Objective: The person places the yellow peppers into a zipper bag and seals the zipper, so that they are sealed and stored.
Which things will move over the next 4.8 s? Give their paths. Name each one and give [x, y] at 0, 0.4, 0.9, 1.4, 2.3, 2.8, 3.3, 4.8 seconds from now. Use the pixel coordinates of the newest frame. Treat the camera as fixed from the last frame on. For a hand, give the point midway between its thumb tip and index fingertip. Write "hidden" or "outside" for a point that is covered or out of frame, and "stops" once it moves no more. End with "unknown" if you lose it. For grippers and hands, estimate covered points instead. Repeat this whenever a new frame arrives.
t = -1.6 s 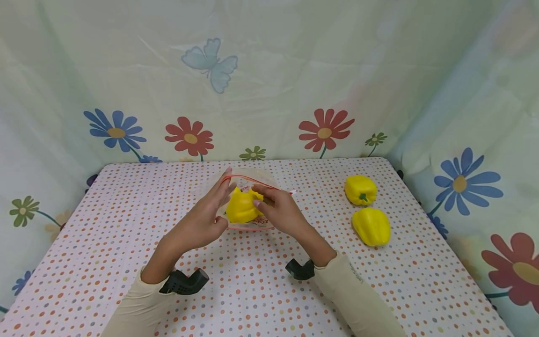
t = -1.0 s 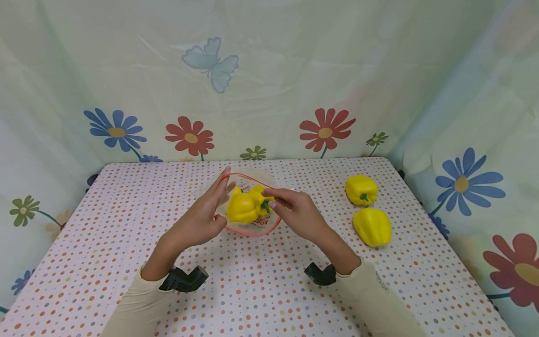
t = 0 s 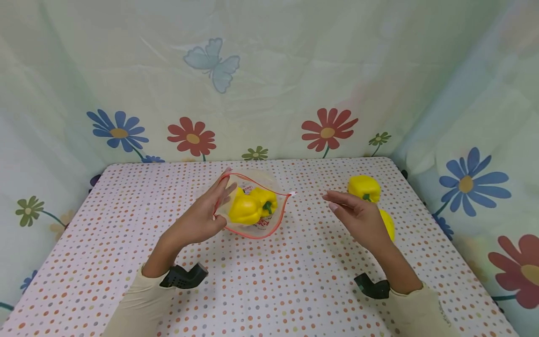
yellow bell pepper: [387, 225] [387, 225] [387, 225] [373, 225] [366, 222] [345, 213] [327, 210] [262, 217]
right hand: [342, 199] [372, 200] [390, 203] [391, 211] [388, 211] [367, 203] [349, 200] [278, 207]

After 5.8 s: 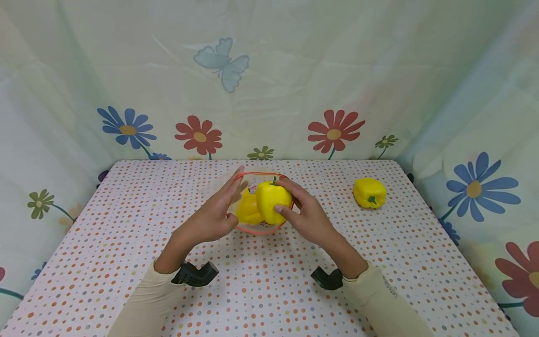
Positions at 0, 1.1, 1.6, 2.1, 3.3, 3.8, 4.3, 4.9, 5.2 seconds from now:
yellow bell pepper: [274, 202] [267, 195] [263, 207] stops
yellow bell pepper: [370, 193] [370, 193] [370, 193] [370, 193] [370, 193] [368, 192] [367, 193] [351, 182] [340, 179]
right hand: [288, 196] [289, 192] [292, 195] [308, 192] [381, 172] [396, 179] [392, 186] [373, 177] [362, 175]

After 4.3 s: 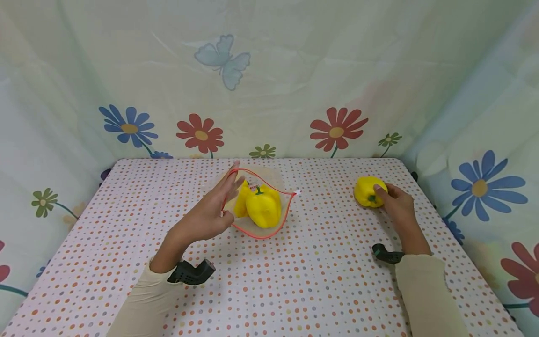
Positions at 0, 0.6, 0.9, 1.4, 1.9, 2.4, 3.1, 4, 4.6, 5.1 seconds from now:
yellow bell pepper: [370, 192] [353, 181] [341, 178] [320, 181] [286, 197] [263, 210] [262, 205] [258, 205] [251, 210] [251, 212]
right hand: [396, 185] [376, 175] [364, 174] [343, 176] [309, 193] [284, 204] [282, 202] [276, 205] [265, 210] [266, 217]

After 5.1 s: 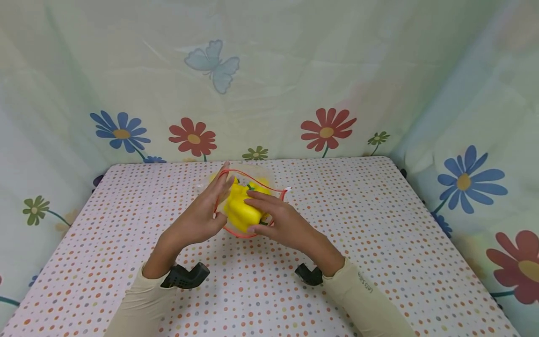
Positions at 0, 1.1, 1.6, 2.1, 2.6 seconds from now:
yellow bell pepper: [257, 188] [257, 188] [250, 189] [249, 182] [248, 180]
left hand: [238, 189] [235, 187] [231, 188] [240, 200] [227, 197]
right hand: [259, 217] [294, 198] [300, 193] [303, 185] [305, 183]

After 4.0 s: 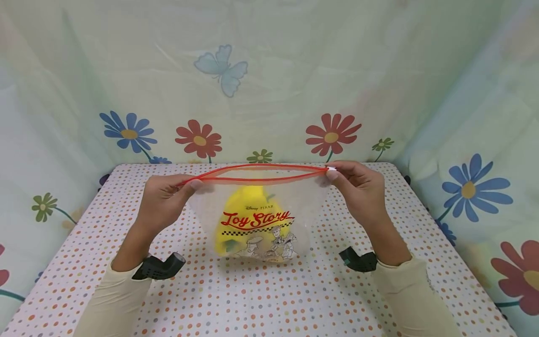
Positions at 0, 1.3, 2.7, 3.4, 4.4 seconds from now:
yellow bell pepper: [249, 204] [249, 203] hidden hidden [244, 214]
left hand: [217, 185] [236, 163] [337, 178] [332, 179] [314, 178]
right hand: [338, 171] [330, 181] stops

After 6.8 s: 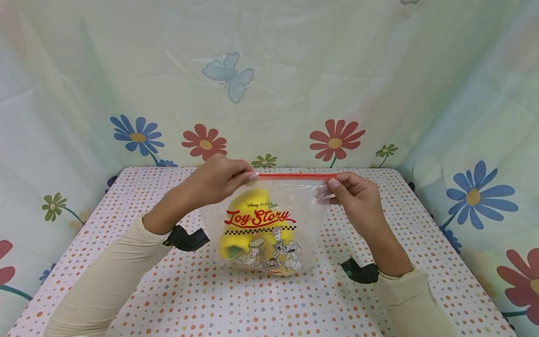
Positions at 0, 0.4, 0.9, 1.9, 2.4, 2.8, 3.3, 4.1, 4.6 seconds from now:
clear zipper bag with red seal: [263, 221] [263, 222] [263, 222] [264, 221] [264, 221] [266, 220] [266, 220] [275, 219] [275, 220]
left hand: [266, 181] [263, 182] [257, 181] [246, 182] [247, 181] [254, 179] [253, 181] [225, 178] [225, 177]
right hand: [339, 184] [339, 185] [340, 184] [342, 184] [341, 183] [342, 183] [342, 182] [352, 183] [355, 183]

